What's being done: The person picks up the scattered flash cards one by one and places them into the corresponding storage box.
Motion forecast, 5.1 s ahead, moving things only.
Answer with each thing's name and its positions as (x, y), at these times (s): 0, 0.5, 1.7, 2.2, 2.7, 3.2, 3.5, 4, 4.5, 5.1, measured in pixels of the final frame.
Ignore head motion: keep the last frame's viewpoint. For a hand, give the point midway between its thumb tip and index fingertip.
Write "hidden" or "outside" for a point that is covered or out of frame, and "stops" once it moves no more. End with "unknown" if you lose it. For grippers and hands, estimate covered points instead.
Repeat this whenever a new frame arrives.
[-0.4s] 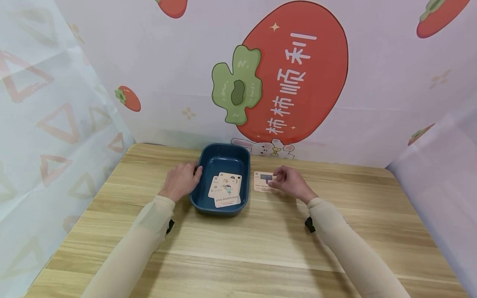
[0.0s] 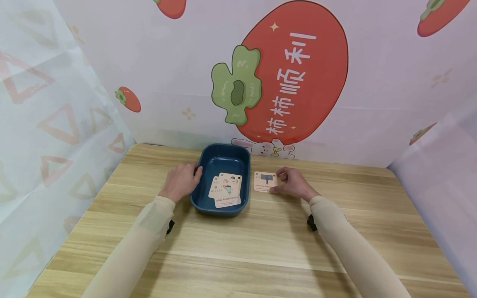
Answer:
beige flash card with blue-gray tool picture: (265, 182) (266, 182) (269, 182) (269, 184) (270, 184) (271, 182) (270, 179) (265, 172) (253, 177) (245, 183)
right hand: (274, 183) (272, 183) (278, 180) (279, 182) (281, 185) (283, 183) (283, 180) (278, 174) (265, 177) (254, 180)

